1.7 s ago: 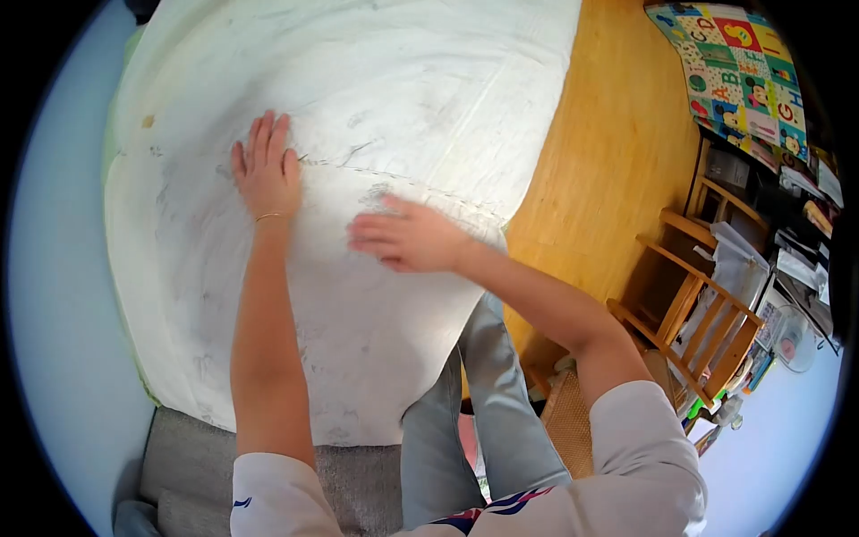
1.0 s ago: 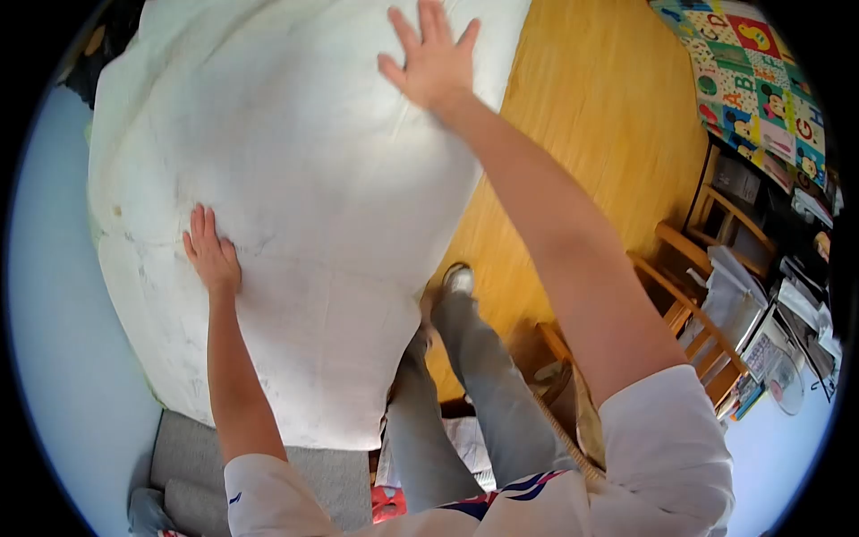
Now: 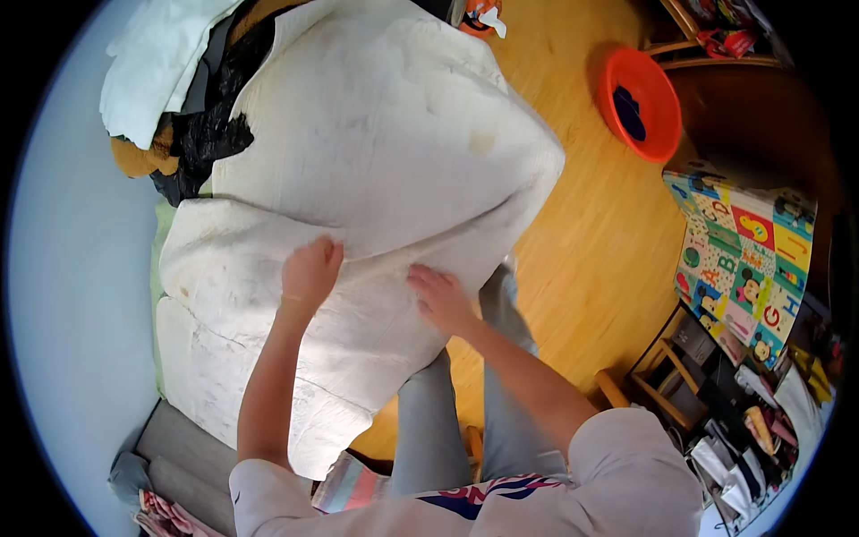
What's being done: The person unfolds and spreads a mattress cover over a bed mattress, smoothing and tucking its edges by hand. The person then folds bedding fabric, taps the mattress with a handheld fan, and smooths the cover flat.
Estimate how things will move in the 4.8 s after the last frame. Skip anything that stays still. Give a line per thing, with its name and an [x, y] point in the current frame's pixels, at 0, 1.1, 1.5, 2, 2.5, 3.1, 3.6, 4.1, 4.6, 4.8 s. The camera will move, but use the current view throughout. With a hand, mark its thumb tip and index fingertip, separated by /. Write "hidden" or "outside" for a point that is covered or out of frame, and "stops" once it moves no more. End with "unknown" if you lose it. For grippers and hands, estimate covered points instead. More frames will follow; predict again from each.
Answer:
white quilted mattress cover: [356, 222] [382, 128] [371, 136] [352, 182] [356, 212] [354, 203] [344, 186] [318, 135] [302, 140] [310, 153]
left hand: [331, 249]/[324, 252] [231, 80]/[217, 88] [340, 156]/[302, 167] [262, 313]/[259, 324] [273, 330]/[256, 334] [278, 182]/[242, 190] [150, 219]/[145, 218] [156, 186]/[153, 178] [118, 235]/[118, 223] [118, 259]/[118, 250]
right hand: [419, 303]/[410, 280] [508, 118]/[510, 108] [494, 170]/[496, 167] [467, 275]/[464, 269] [462, 221]/[453, 211] [439, 128]/[426, 77] [454, 133]/[441, 89] [255, 78]/[243, 47] [347, 15]/outside [341, 20]/outside

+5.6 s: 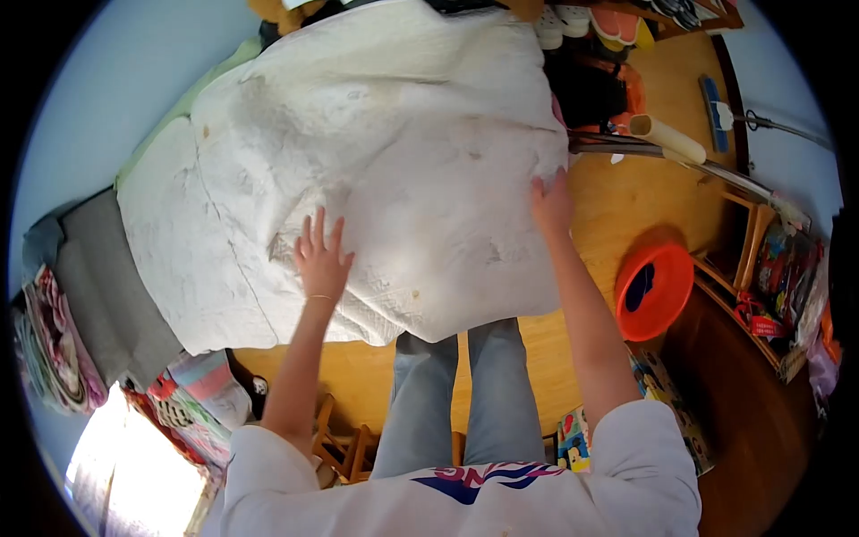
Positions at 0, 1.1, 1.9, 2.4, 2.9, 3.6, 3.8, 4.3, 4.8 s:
white quilted mattress cover: [362, 181] [334, 238] [361, 259] [375, 251] [368, 238] [395, 207] [416, 202] [436, 255] [357, 337]
left hand: [350, 255]/[340, 218] [375, 325]/[376, 321] [383, 350]/[369, 338] [423, 338]/[412, 334] [432, 367]/[412, 373] [382, 61]/[370, 35] [391, 41]/[374, 15] outside/[353, 3] unknown
right hand: [537, 180]/[560, 166] [553, 243]/[561, 234] [601, 229]/[607, 230] [563, 244]/[575, 242] [563, 256]/[569, 249] [528, 305]/[518, 310] [536, 293]/[520, 279] [550, 366]/[546, 349] [466, 445]/[461, 437]

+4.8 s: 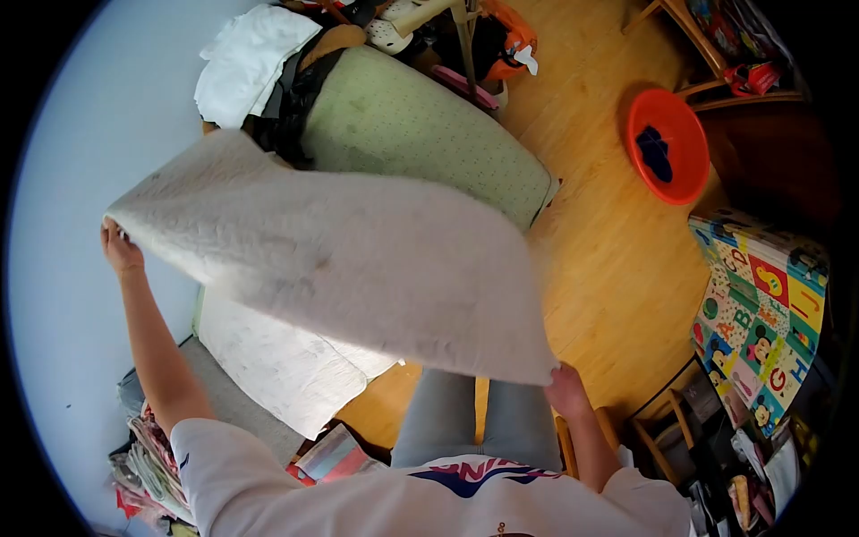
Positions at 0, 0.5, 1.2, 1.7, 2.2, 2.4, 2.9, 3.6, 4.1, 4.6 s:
white quilted mattress cover: [342, 268] [365, 211] [436, 166] [429, 177] [438, 181] [446, 177] [435, 177] [412, 163] [406, 169] [370, 177]
left hand: [110, 217]/[111, 213] [235, 52]/[235, 58] [363, 21]/[355, 18] [385, 79]/[389, 65] [415, 63]/[413, 61] [425, 51]/[419, 45] [420, 74]/[411, 63] [411, 65]/[396, 47] [389, 61]/[382, 50] [383, 93]/[369, 73]
right hand: [547, 371]/[540, 366] [599, 294]/[584, 289] [605, 214]/[597, 214] [584, 214]/[572, 213] [589, 204]/[583, 207] [594, 202]/[586, 204] [584, 202]/[584, 211] [481, 145]/[497, 123] stops

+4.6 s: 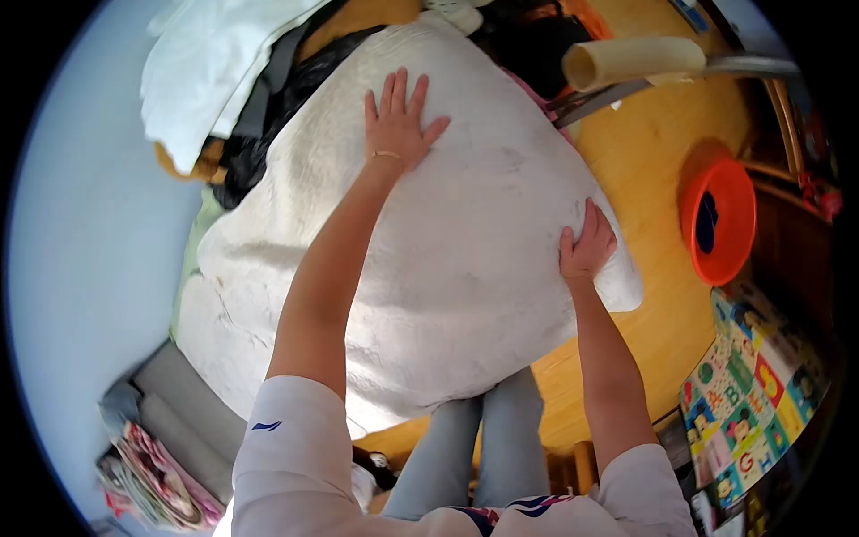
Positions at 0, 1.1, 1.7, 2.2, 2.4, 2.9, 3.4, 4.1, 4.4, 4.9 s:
white quilted mattress cover: [403, 248] [307, 343] [308, 318] [306, 307] [307, 303] [307, 294] [320, 289] [280, 299] [269, 297] [266, 299]
black plastic bag: [275, 118] [275, 118] [275, 118] [237, 183] [236, 180] [224, 170] [256, 167] stops
left hand: [440, 113]/[421, 75] [232, 291]/[219, 280] [248, 251]/[244, 243] [259, 208]/[255, 206] [256, 204]/[254, 205] [237, 190]/[241, 194] [233, 185]/[234, 180] [211, 219]/[211, 222] [209, 212]/[204, 214] [200, 214]/[199, 214]
right hand: [565, 228]/[589, 201] [378, 267]/[367, 241] [292, 183]/[297, 153] [248, 140]/[270, 134] [243, 143]/[263, 143] [221, 127]/[228, 126] [268, 181]/[284, 160] [296, 198]/[295, 168] [310, 189]/[320, 156] [315, 187]/[329, 155]

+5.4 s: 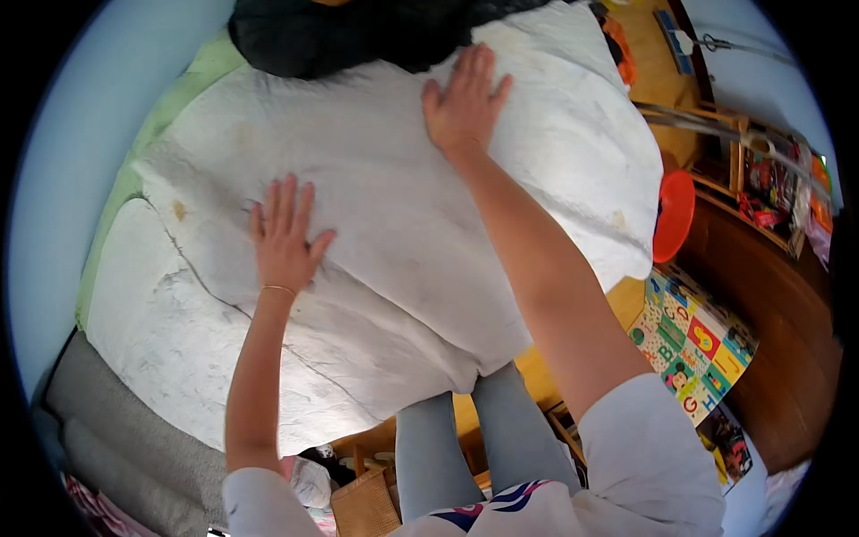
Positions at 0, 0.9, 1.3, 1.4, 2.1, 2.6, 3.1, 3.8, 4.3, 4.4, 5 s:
white quilted mattress cover: [369, 235] [472, 257] [468, 256] [427, 243] [400, 235] [432, 261] [409, 268] [337, 308] [257, 311] [250, 308] [237, 312]
left hand: [321, 220]/[301, 177] [470, 391]/[475, 382] [453, 391]/[456, 384] [456, 391]/[458, 386] [481, 360]/[487, 340] [482, 354]/[504, 317] [447, 385]/[461, 348] [344, 373]/[343, 365] [151, 225]/[133, 218] [149, 209]/[131, 206] [121, 240]/[115, 233]
right hand: [432, 82]/[471, 49] [638, 232]/[645, 229] [640, 231]/[647, 221] [630, 218]/[645, 199] [637, 227]/[624, 236] [654, 239]/[653, 241] [649, 222]/[659, 223] [498, 223]/[508, 191] [328, 194]/[351, 158] [330, 194]/[352, 160] [266, 182]/[265, 141]

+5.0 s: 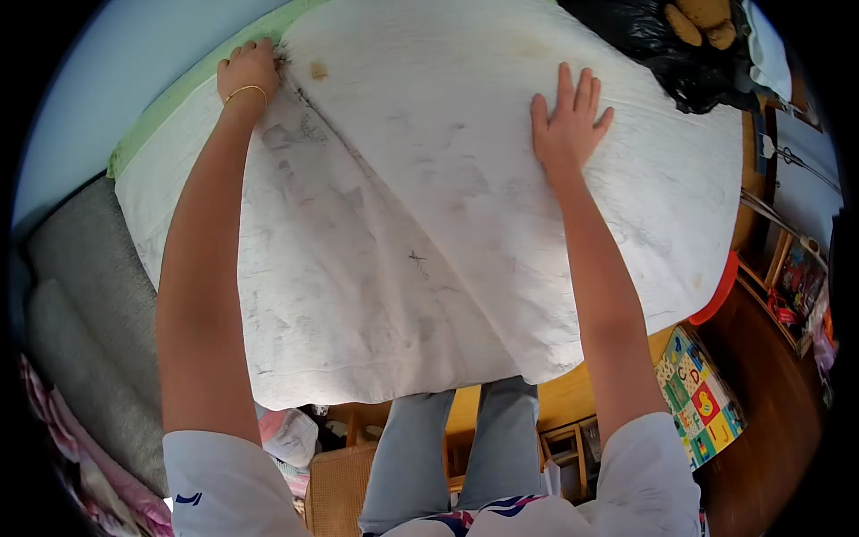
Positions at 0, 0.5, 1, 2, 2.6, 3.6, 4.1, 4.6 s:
white quilted mattress cover: [416, 208] [414, 204] [419, 226] [413, 295] [352, 294] [335, 305] [348, 285] [278, 254]
left hand: [270, 61]/[263, 51] [360, 1]/outside [384, 260]/[399, 232] [375, 408]/[382, 402] [296, 390]/[299, 376] [211, 312]/[209, 302] [192, 174]/[183, 158] [141, 181]/[138, 178]
right hand: [540, 100]/[569, 69] [538, 97]/[563, 66] [538, 97]/[564, 68] [480, 362]/[489, 336] [433, 351]/[447, 330] [485, 236]/[494, 231] [481, 316]/[485, 319] [332, 78]/[319, 50]

